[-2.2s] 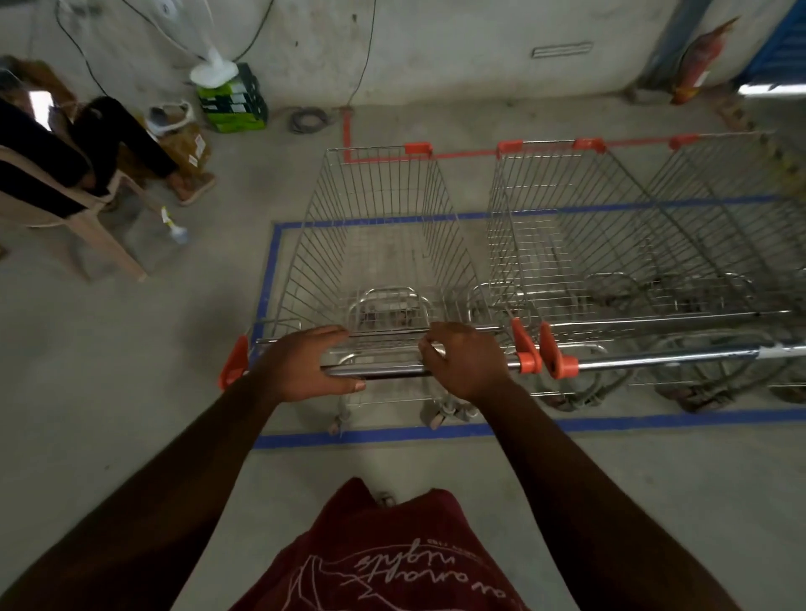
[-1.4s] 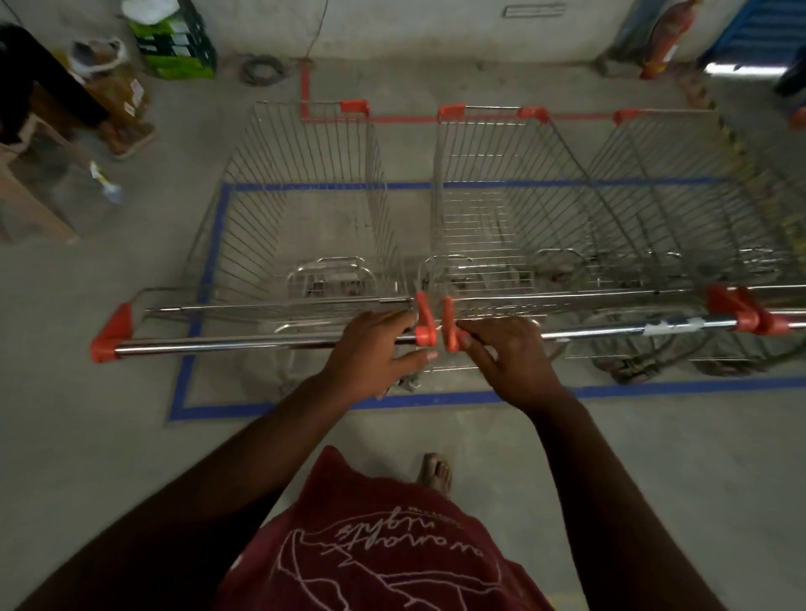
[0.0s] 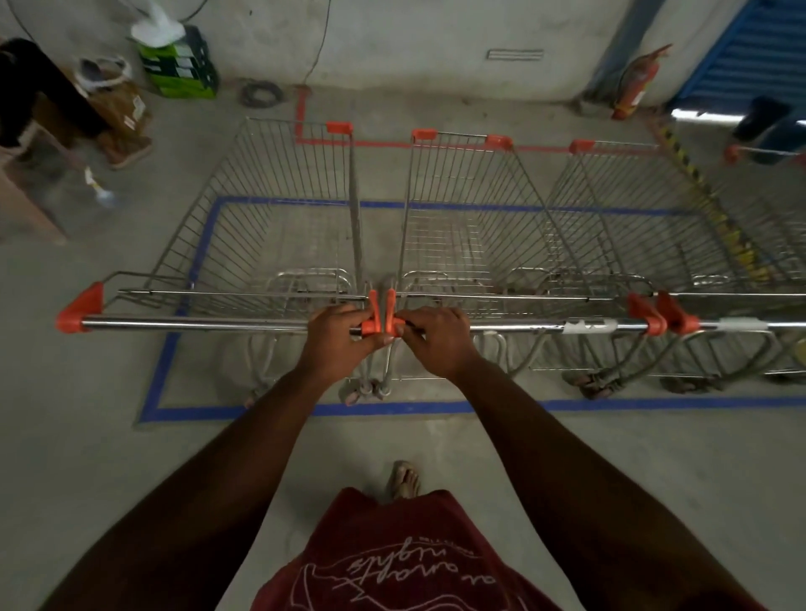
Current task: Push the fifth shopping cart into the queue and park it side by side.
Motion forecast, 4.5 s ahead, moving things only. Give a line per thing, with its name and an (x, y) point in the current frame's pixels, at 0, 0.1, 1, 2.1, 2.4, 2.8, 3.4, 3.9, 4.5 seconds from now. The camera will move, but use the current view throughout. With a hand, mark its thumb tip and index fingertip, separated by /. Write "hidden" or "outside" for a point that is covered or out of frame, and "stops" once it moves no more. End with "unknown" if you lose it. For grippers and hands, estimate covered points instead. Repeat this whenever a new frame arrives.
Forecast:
wire shopping cart with orange corners: (667, 239) (667, 239) (667, 239) (680, 246) (683, 246) (672, 255) (662, 253) (655, 252) (661, 247)
left hand: (394, 335)/(385, 314) (394, 337)/(386, 315) (555, 331)/(559, 324) (685, 333)/(646, 297) (697, 330)/(653, 294) (684, 342)/(674, 306) (690, 343)/(666, 323) (678, 349)/(667, 325) (684, 342)/(674, 306)
right hand: (398, 321)/(395, 320) (396, 324)/(392, 320) (605, 337)/(601, 315) (683, 313)/(682, 334) (683, 318)/(674, 337) (706, 328)/(690, 323) (737, 324)/(720, 330) (730, 327)/(716, 327) (737, 326)/(718, 315)

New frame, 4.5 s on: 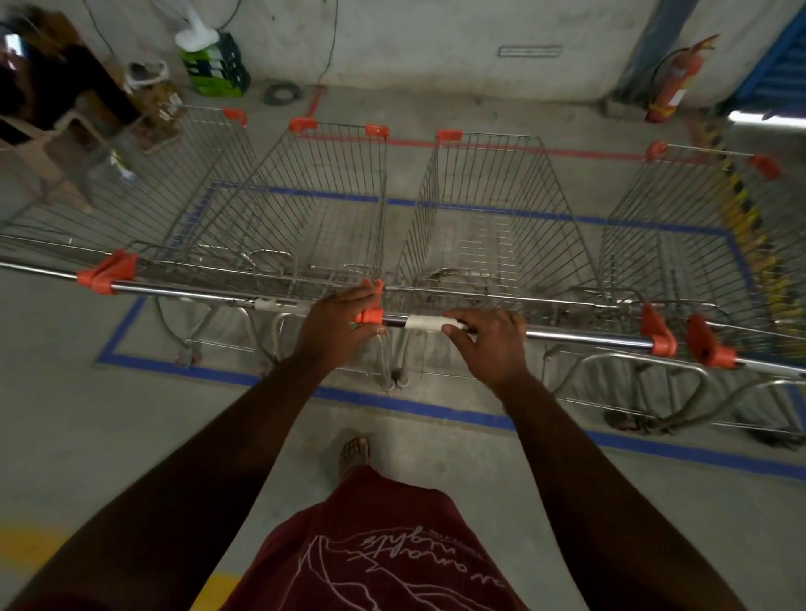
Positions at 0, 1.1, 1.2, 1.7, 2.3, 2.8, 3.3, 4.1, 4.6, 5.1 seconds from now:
wire shopping cart with orange corners: (497, 246) (477, 243) stops
wire shopping cart with orange corners: (718, 265) (718, 265) (718, 265) (783, 279) (768, 275) (755, 270) (758, 267) (738, 265) stops
left hand: (381, 332)/(379, 293) (553, 339)/(563, 317) (589, 336)/(599, 316) (720, 363)/(669, 311) (706, 359)/(663, 309) (701, 361)/(666, 314) (720, 343)/(706, 312) outside outside outside
right hand: (448, 323)/(450, 312) (615, 344)/(605, 322) (654, 349)/(637, 325) (739, 357)/(733, 352) (718, 353)/(711, 351) (711, 349)/(702, 346) (760, 346)/(751, 327) outside outside outside

